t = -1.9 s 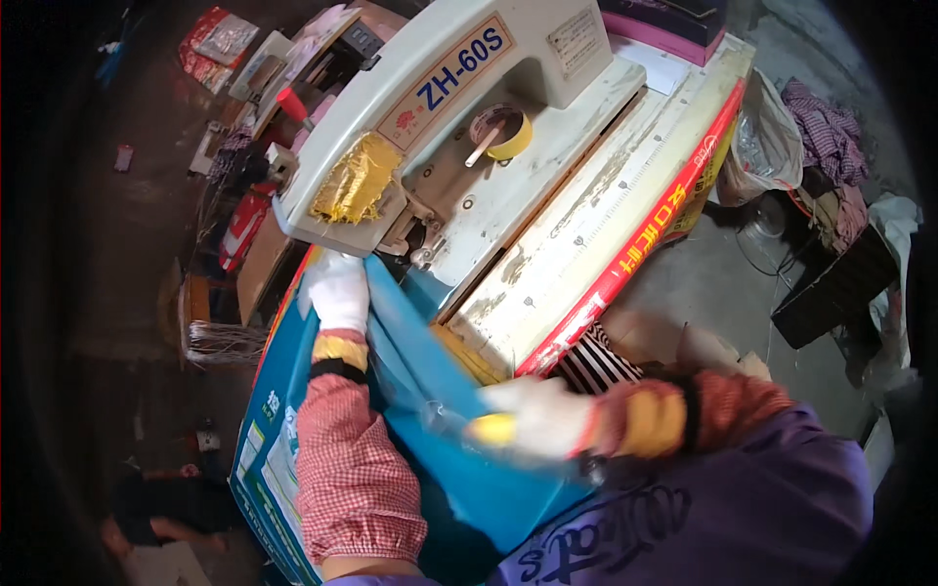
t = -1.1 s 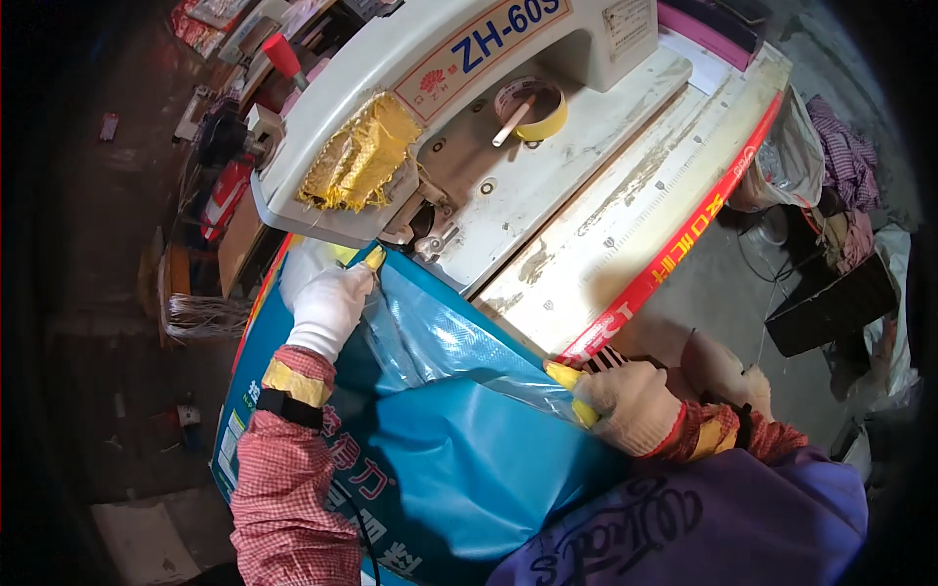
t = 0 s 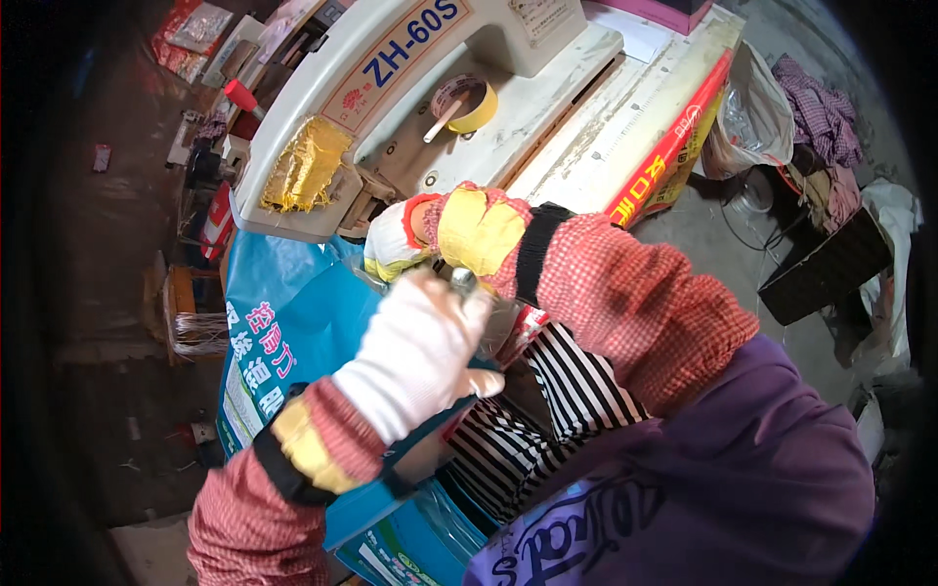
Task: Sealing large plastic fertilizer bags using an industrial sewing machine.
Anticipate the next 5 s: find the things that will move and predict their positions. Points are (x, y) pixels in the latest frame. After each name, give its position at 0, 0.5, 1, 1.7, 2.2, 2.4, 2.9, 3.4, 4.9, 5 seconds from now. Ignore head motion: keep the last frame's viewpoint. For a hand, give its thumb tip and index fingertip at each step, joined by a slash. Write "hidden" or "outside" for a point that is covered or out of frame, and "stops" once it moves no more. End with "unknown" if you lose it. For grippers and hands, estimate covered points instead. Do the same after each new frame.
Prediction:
teal plastic fertilizer bag with clear liner: (315, 337) (307, 335) (326, 375) (309, 349) (314, 390) (285, 381) (317, 361) (261, 306) (463, 463) (447, 467)
left hand: (491, 369)/(485, 297) (406, 455)/(369, 435) (498, 523)/(488, 522) (498, 467)/(470, 464) (446, 523)/(424, 521) (449, 469)/(436, 470) (356, 390)/(312, 374) unknown
right hand: (399, 265)/(388, 268) (410, 271)/(408, 261) (459, 429)/(454, 421) (380, 282)/(379, 283) (408, 280)/(412, 293) (375, 278)/(368, 295) (433, 289)/(422, 296) (398, 335)/(388, 323) (833, 520)/(838, 502) (831, 521)/(835, 503)

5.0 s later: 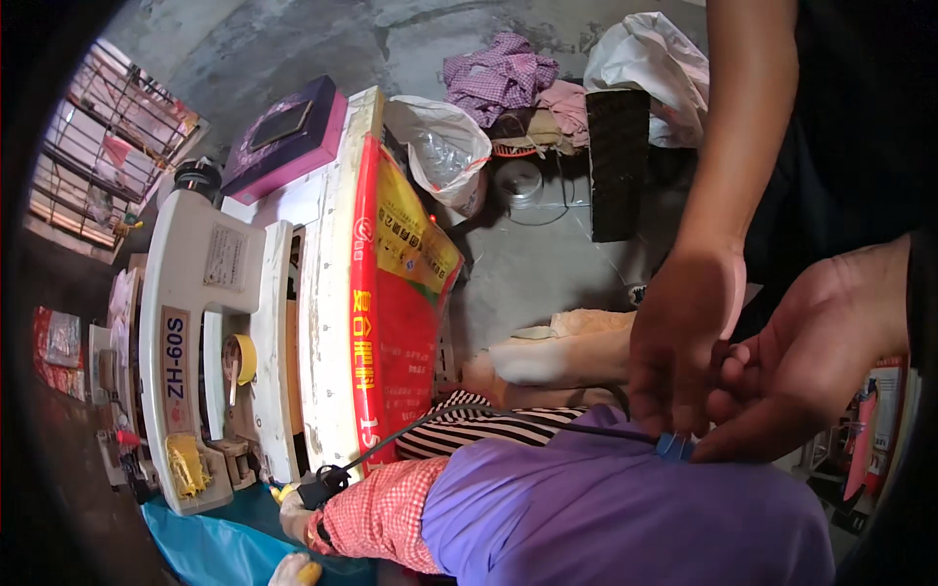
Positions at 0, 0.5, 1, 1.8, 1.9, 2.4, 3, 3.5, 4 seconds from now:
teal plastic fertilizer bag with clear liner: (220, 551) (211, 547) (212, 531) (241, 529) (244, 529) (256, 520) (255, 516) (260, 567) (260, 579)
left hand: outside/(313, 570) (325, 558)/(308, 543) outside/(311, 584) outside outside outside outside outside (336, 546)/(319, 538)
right hand: (745, 380)/(719, 374) (741, 385)/(714, 365) (754, 373)/(737, 340) (778, 353)/(768, 314) (776, 357)/(766, 315) (770, 349)/(765, 315) (805, 373)/(809, 344) (360, 474)/(377, 465) (304, 490)/(304, 481)

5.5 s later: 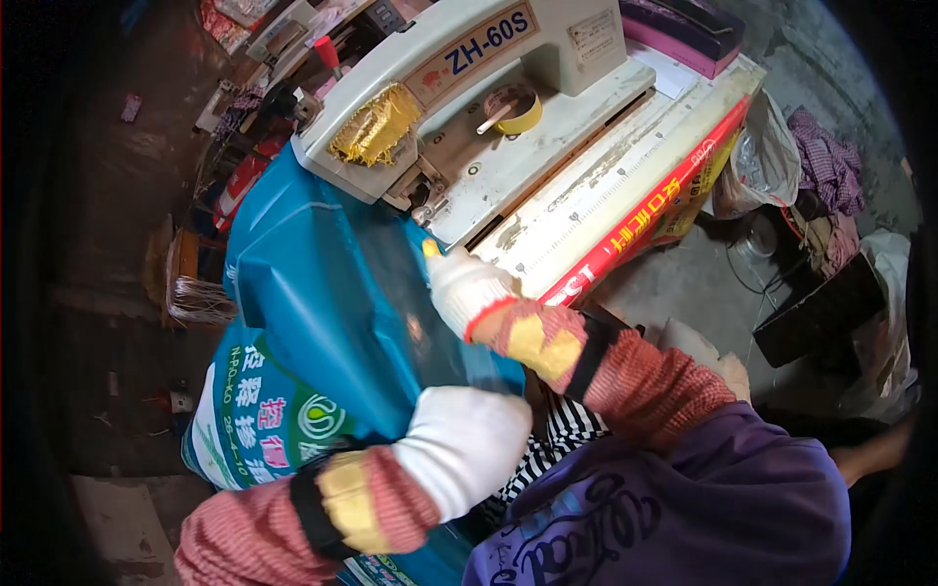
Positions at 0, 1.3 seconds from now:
left hand: (532, 425)/(497, 428) (500, 407)/(450, 380)
right hand: (448, 274)/(447, 265) (446, 276)/(467, 272)

